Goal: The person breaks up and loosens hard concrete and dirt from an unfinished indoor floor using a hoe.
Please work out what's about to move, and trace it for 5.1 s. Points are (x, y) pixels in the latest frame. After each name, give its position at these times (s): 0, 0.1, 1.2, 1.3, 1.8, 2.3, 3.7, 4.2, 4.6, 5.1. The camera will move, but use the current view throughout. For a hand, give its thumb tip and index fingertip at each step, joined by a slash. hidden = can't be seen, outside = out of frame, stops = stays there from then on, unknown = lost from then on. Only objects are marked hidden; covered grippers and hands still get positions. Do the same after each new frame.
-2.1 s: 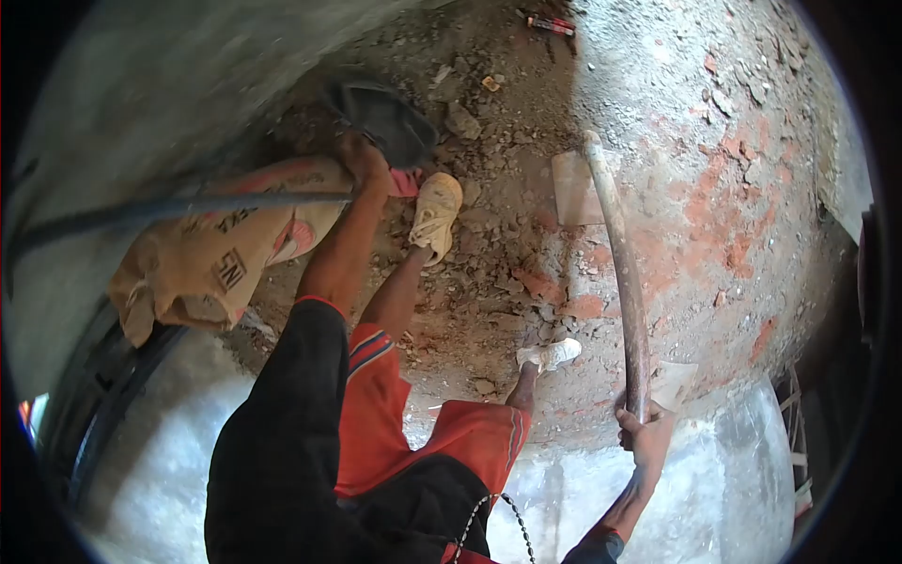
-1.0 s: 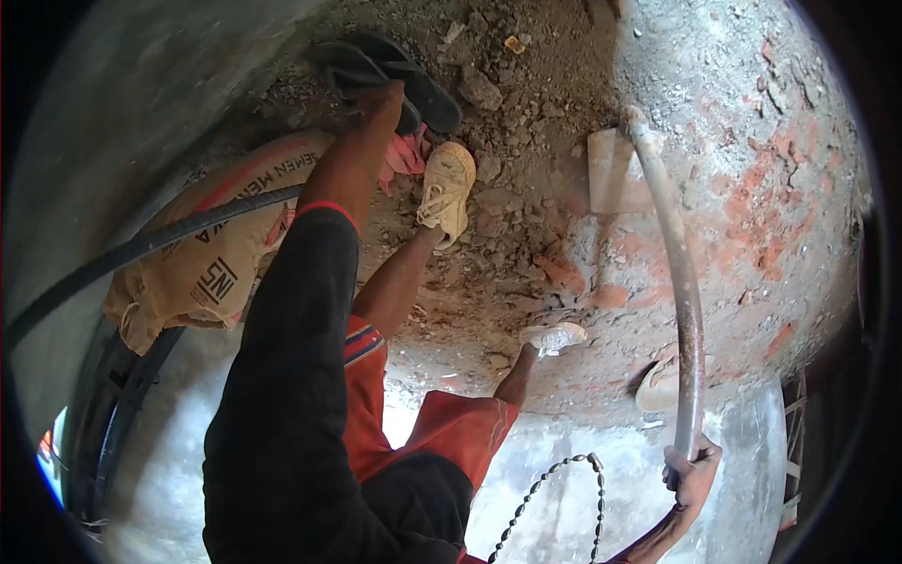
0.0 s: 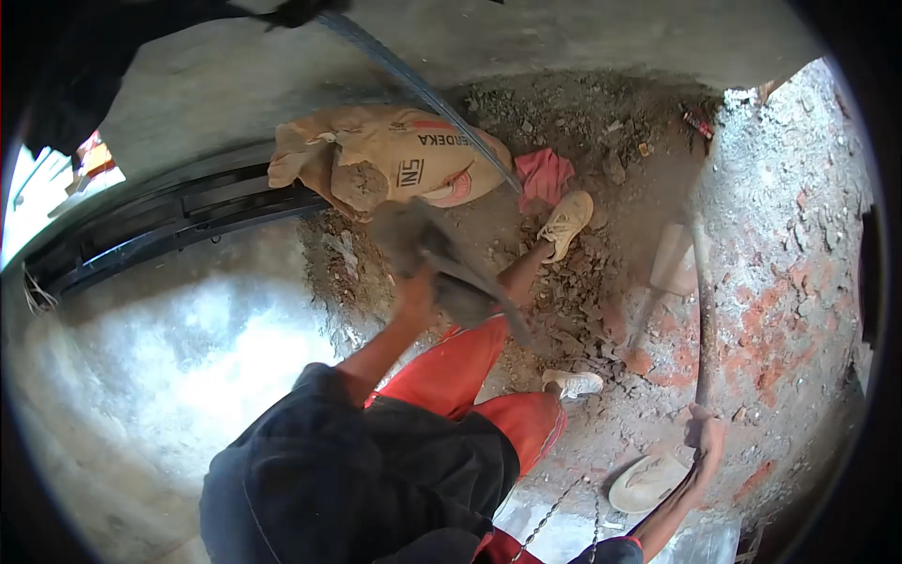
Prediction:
wooden-handled hoe: (705, 303) (705, 297) (705, 293) (704, 292) (703, 284) (706, 281) (706, 310) (693, 324) (628, 363) (793, 343)
pair of black sandals: (444, 268) (404, 262) (289, 189) (285, 170) (343, 151) (335, 173) (335, 173) (335, 173) (335, 173) hidden
pink cloth: (543, 178) (543, 178) (543, 178) (543, 178) (543, 178) (543, 178) (348, 234) (346, 149) (346, 149) hidden
left hand: (430, 258)/(430, 247) (382, 265)/(376, 257) (268, 195)/(259, 200) (269, 178)/(257, 171) (340, 160)/(332, 132) (540, 193)/(538, 173) (271, 223)/(287, 216) (509, 270)/(507, 270) (626, 378)/(617, 385) (766, 409)/(761, 399)
right hand: (695, 408)/(696, 415) (694, 406)/(695, 415) (692, 401)/(690, 404) (692, 402)/(690, 405) (691, 402)/(691, 405) (695, 402)/(697, 409) (687, 398)/(685, 410) (647, 404)/(657, 397) (508, 459)/(519, 460) (607, 373)/(627, 377)

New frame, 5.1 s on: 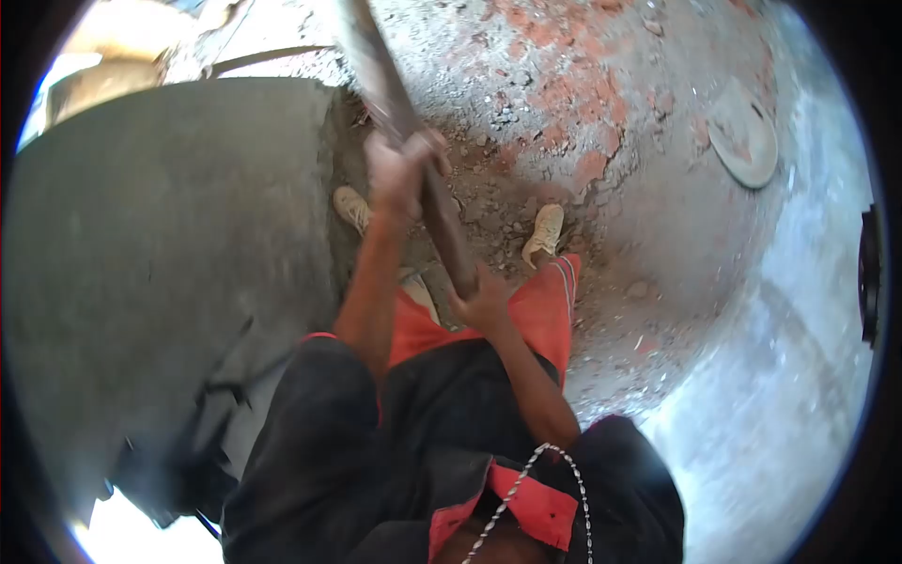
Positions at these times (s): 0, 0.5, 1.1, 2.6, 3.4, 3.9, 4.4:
wooden-handled hoe: (395, 113) (453, 215) (439, 177) (324, 127) (347, 140) (392, 169) (421, 229)
left hand: (435, 141)/(436, 145) (462, 248)/(463, 247) (444, 188)/(438, 192) (332, 107)/(335, 111) (373, 161)/(374, 163) (415, 203)/(413, 198) (428, 258)/(430, 262)
right hand: (451, 286)/(468, 262) (446, 344)/(458, 338) (430, 288)/(441, 281) (342, 220)/(356, 202) (374, 263)/(386, 251) (407, 302)/(417, 291) (421, 346)/(433, 339)

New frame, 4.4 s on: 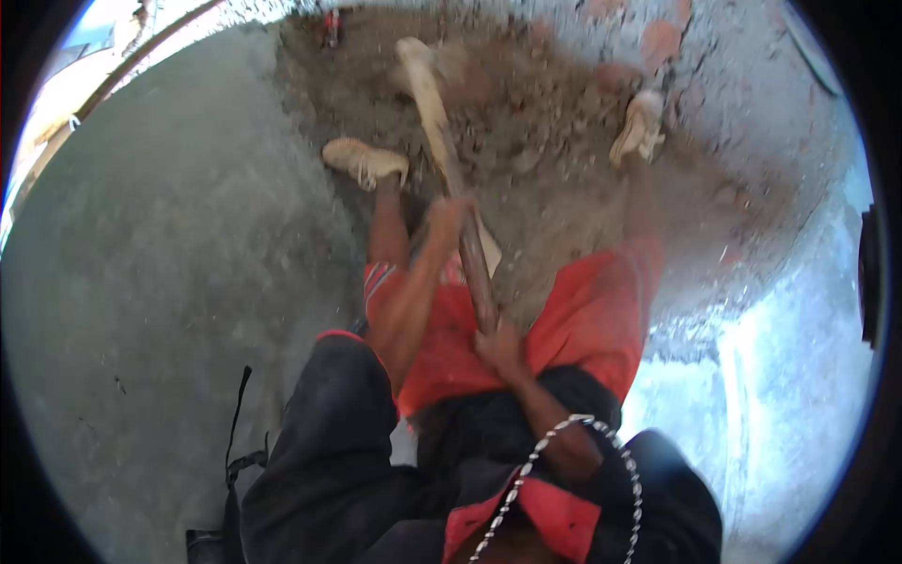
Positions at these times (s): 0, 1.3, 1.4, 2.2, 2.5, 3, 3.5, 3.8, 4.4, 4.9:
wooden-handled hoe: (445, 162) (367, 92) (399, 110) (530, 158) (571, 95) (567, 62) (561, 53) (564, 87) hidden hidden
muddy brown sandal: hidden hidden hidden (418, 111) (418, 111) (421, 108) (411, 74) (437, 113) (257, 525) outside
left hand: (465, 201)/(469, 206) (394, 101)/(399, 103) (422, 128)/(428, 132) (555, 203)/(541, 211) (508, 144)/(517, 156) (418, 122)/(418, 132) (408, 90)/(414, 91) (422, 126)/(422, 127) (277, 487)/(262, 412) outside
right hand: (479, 330)/(493, 313) (445, 233)/(463, 220) (457, 257)/(475, 246) (527, 361)/(540, 357) (584, 314)/(601, 320) (640, 264)/(658, 270) (658, 278)/(666, 277) (621, 279)/(632, 282) (529, 183)/(531, 181) (517, 175)/(509, 139)

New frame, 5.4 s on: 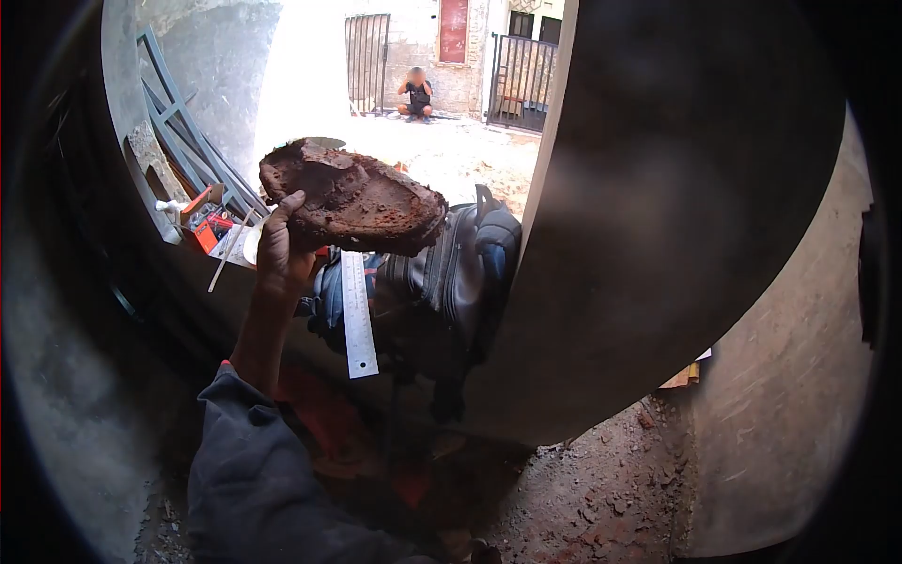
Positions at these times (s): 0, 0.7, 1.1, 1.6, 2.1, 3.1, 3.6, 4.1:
wooden-handled hoe: hidden hidden hidden (460, 550) (559, 499) (559, 477) (507, 473) (523, 503)
left hand: (298, 194)/(310, 183) (367, 25)/(387, 24) (396, 515)/(372, 501) (438, 552)/(422, 553) (555, 508)/(551, 506) (558, 492)/(556, 489) (494, 477)/(490, 474) (517, 514)/(515, 510)
right hand: (474, 489)/(478, 490) (474, 454)/(475, 457) (470, 530)/(467, 531) outside (498, 502)/(493, 506) (499, 474)/(499, 481) (471, 459)/(459, 462) (460, 493)/(457, 498)

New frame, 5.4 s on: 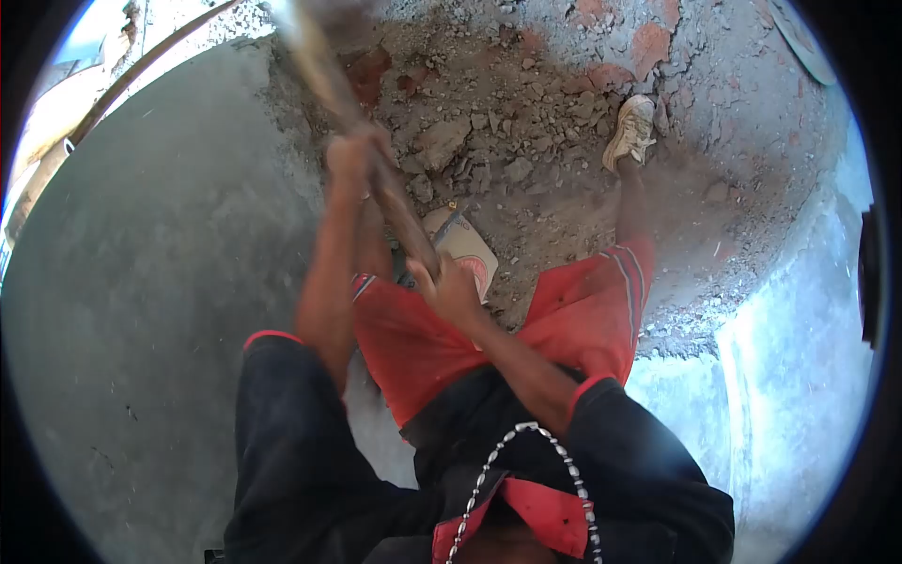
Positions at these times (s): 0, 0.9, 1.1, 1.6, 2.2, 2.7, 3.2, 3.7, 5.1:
wooden-handled hoe: (351, 124) (405, 183) (407, 191) (446, 206) (436, 112) (507, 72) (573, 97) outside hidden
left hand: (375, 136)/(382, 139) (431, 213)/(434, 218) (435, 235)/(435, 239) (473, 230)/(478, 238) (471, 152)/(471, 155) (558, 135)/(556, 136) (577, 127)/(575, 132) outside unknown
right hand: (410, 267)/(433, 262) (456, 321)/(476, 323) (460, 362)/(477, 351) (494, 343)/(507, 347) (499, 281)/(511, 267) (540, 303)/(551, 292) (609, 277)/(604, 274) (643, 11)/(620, 51) (814, 406)/(827, 368)

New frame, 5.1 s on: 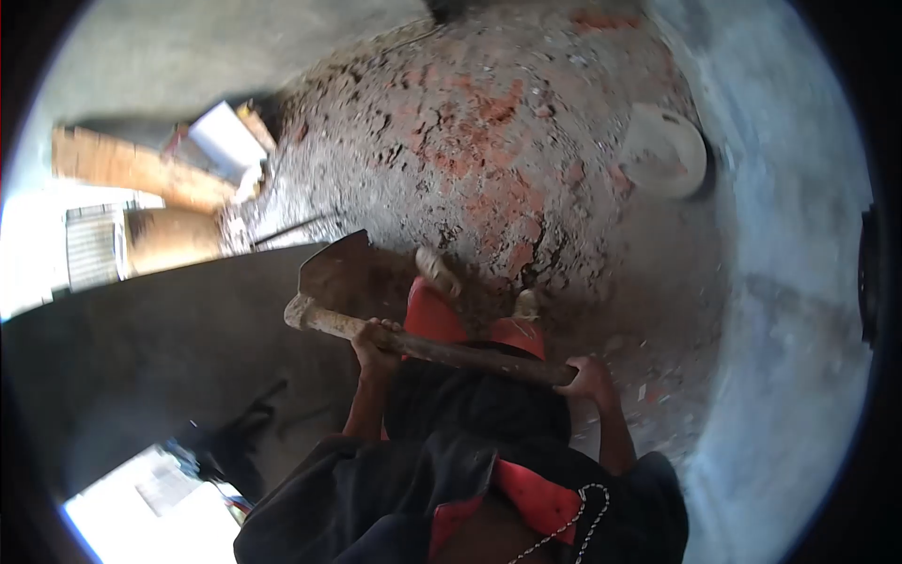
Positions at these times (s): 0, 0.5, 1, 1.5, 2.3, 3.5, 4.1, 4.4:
wooden-handled hoe: (395, 341) (419, 288) (409, 260) (439, 205) (428, 285) (463, 250) (505, 196) (446, 222)
left hand: (367, 318)/(375, 317) (396, 296)/(402, 299) (391, 288)/(399, 283) (426, 232)/(430, 226) (436, 272)/(440, 271) (468, 235)/(471, 235) (530, 194)/(536, 190) (460, 207)/(464, 206)
right hand: (554, 387)/(565, 365) (532, 209)/(529, 190) (461, 113)/(453, 111) (435, 53)/(429, 60) (467, 257)/(472, 245) (516, 209)/(516, 205) (530, 184)/(540, 177) (501, 187)/(506, 180)

